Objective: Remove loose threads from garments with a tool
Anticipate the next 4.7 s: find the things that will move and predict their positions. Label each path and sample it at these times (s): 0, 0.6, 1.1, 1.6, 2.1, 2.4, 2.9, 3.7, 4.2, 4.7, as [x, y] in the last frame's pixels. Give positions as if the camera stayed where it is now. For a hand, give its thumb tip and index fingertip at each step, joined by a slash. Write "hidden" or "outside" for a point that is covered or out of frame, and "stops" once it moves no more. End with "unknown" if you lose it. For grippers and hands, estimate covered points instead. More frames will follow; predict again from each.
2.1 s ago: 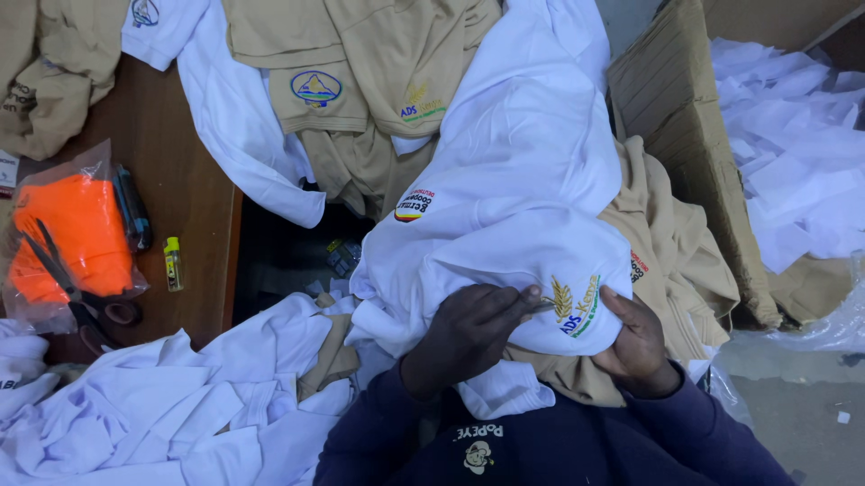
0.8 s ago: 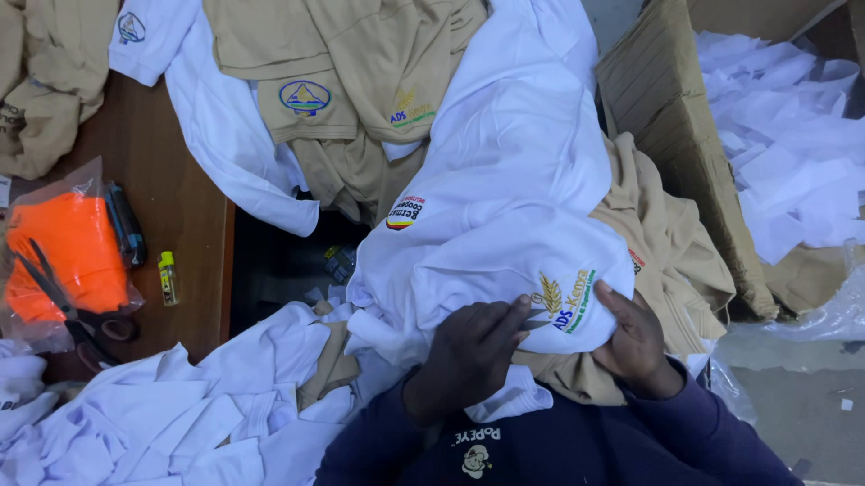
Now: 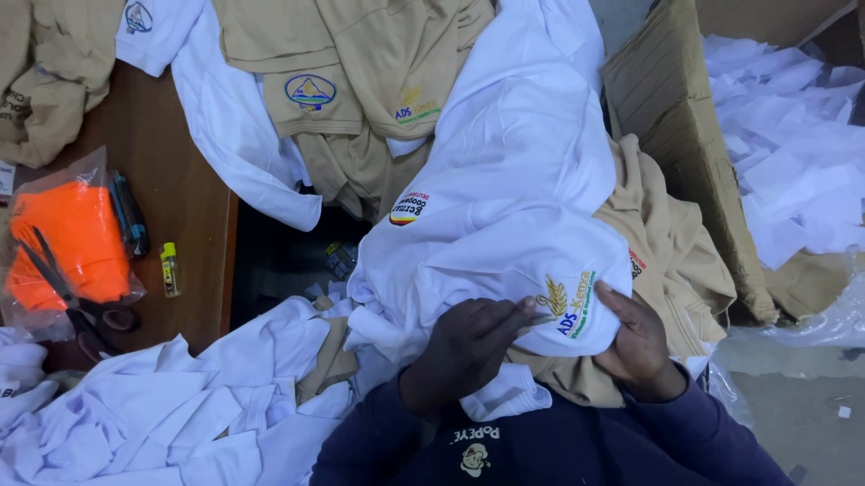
small pink thread snips: [527, 320] [532, 316] [540, 314] [542, 308] [542, 305] [538, 303] [538, 304] [543, 301] stops
left hand: [515, 324]/[537, 300] [526, 326]/[546, 303] [536, 323]/[553, 292] [528, 323]/[557, 299] [529, 320]/[554, 293] [530, 319]/[550, 291] [539, 321]/[558, 291] [536, 314]/[557, 286] [539, 314]/[560, 285] [536, 321]/[559, 292]
right hand: [597, 284]/[569, 264] [603, 284]/[584, 271] [606, 282]/[589, 280] [605, 283]/[589, 280] [606, 287]/[590, 282] [603, 288]/[587, 283] [601, 290]/[585, 285] [603, 293]/[591, 288] [609, 292]/[600, 284] [605, 297]/[596, 291]

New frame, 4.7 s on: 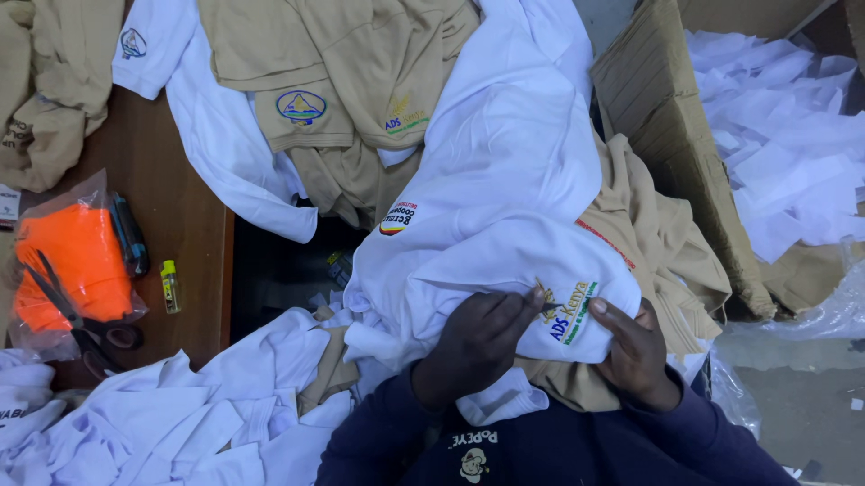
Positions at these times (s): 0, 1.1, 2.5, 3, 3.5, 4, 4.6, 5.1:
small pink thread snips: [535, 305] [532, 304] [526, 305] [531, 309] [527, 303] [514, 290] [528, 347] [436, 282]
left hand: [525, 324]/[546, 295] [534, 321]/[544, 287] [526, 318]/[532, 286] [528, 320]/[532, 285] [529, 315]/[536, 285] [518, 302]/[519, 268] [535, 306]/[563, 304] [471, 264]/[468, 222]
right hand: [592, 298]/[584, 293] [591, 297]/[580, 278] [595, 303]/[581, 269] [597, 308]/[576, 267] [592, 303]/[582, 266] [609, 293]/[584, 275] [610, 271]/[594, 296] [595, 259]/[570, 269]

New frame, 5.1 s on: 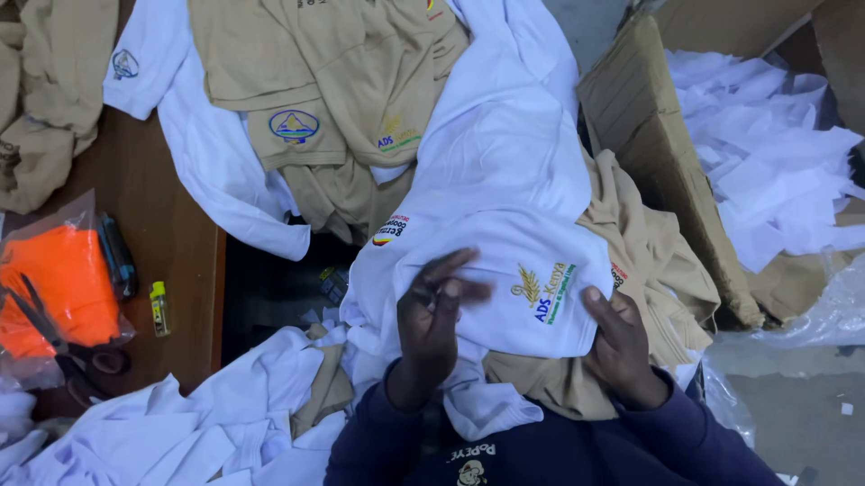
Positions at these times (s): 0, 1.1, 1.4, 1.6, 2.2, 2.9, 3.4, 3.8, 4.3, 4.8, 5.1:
small pink thread snips: [432, 300] [540, 311] [541, 310] [546, 309] [551, 311] [553, 308] [553, 308] [553, 308] [554, 306] [552, 294] [552, 292]
left hand: [467, 281]/[464, 240] [554, 326]/[556, 293] [555, 324]/[558, 292] [560, 324]/[563, 293] [553, 318]/[563, 293] [558, 321]/[563, 289] [560, 323]/[567, 292] [556, 317]/[567, 293] [552, 312]/[565, 295] [560, 308]/[565, 277] [560, 307]/[566, 276]
right hand: [588, 275]/[564, 285] [588, 299]/[576, 280] [588, 297]/[573, 275] [588, 297]/[573, 279] [587, 303]/[569, 279] [590, 303]/[577, 284] [592, 304]/[573, 284] [589, 306]/[577, 290] [589, 309]/[575, 291] [592, 308]/[583, 284] [592, 309]/[583, 283]

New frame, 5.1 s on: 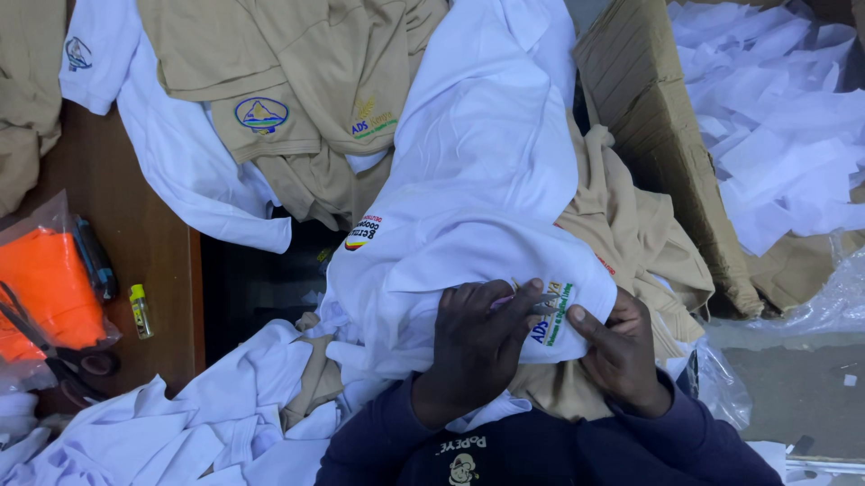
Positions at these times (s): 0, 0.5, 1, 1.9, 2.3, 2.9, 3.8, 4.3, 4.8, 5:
white embroidered polo shirt: [469, 228] [469, 227] [470, 227] [492, 247] [455, 269] [438, 291] [489, 268] stops
small pink thread snips: [524, 301] [527, 303] [526, 304] [386, 359] [510, 401] [476, 412] [498, 358] [497, 372] stops
left hand: [534, 316]/[539, 285] [530, 308]/[541, 288] [524, 310]/[540, 288] [439, 351]/[418, 295] [503, 400]/[516, 386] [478, 410]/[508, 398] [520, 370]/[506, 311] [513, 382]/[510, 350] [513, 384]/[515, 349] [517, 377]/[515, 352]
right hand: [571, 313]/[563, 284] [568, 315]/[561, 290] [567, 317]/[560, 291] [684, 324]/[671, 305] [516, 311]/[522, 256] [455, 236]/[488, 249] [555, 338]/[544, 317] [565, 332]/[548, 319] stops

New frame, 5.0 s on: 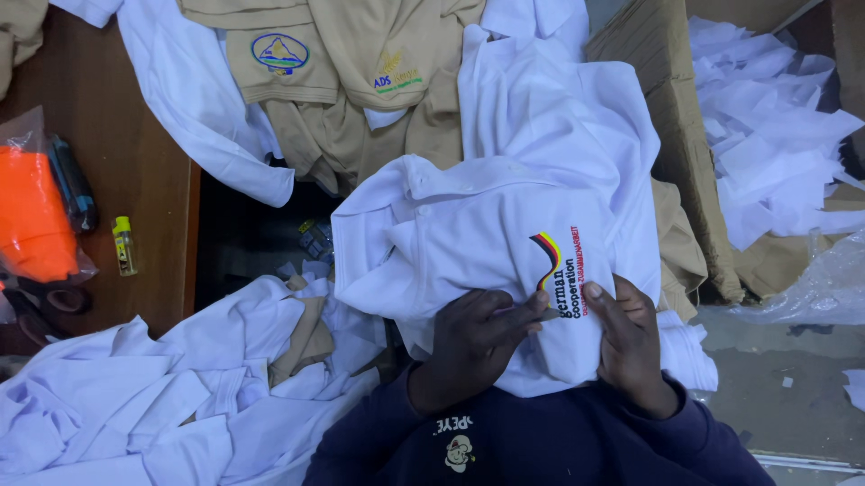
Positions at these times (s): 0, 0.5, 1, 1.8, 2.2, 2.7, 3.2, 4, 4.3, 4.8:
right hand: [588, 286]/[567, 275] [587, 287]/[567, 279] [583, 291]/[566, 289] [582, 294]/[570, 291] [580, 297]/[572, 296] [580, 296]/[573, 299] [577, 296]/[572, 299] [574, 290]/[583, 307] [575, 292]/[583, 310] [570, 305]/[565, 305]

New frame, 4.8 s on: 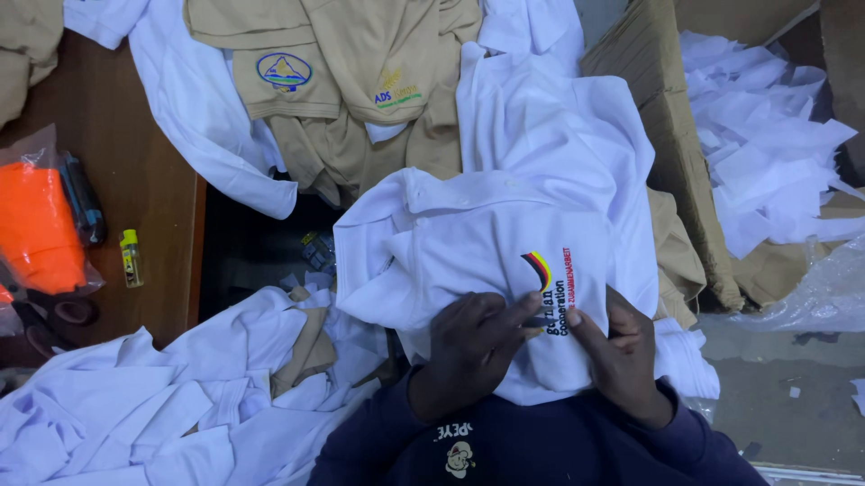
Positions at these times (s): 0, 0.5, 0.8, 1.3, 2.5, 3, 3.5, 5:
small pink thread snips: [528, 316] [523, 294] [521, 295] [522, 294] [536, 299] [543, 315] [546, 313] [552, 314]
left hand: [534, 324]/[538, 295] [532, 304]/[540, 275] [528, 307]/[539, 280] [527, 302]/[541, 277] [540, 314]/[552, 281] [556, 328]/[562, 294] [555, 327]/[562, 293] [558, 321]/[563, 295]
right hand: [569, 313]/[564, 313] [579, 318]/[566, 299] [578, 318]/[565, 297] [571, 314]/[568, 317] [601, 303]/[593, 318] [593, 294]/[607, 316] [591, 293]/[605, 317] [585, 294]/[597, 317]

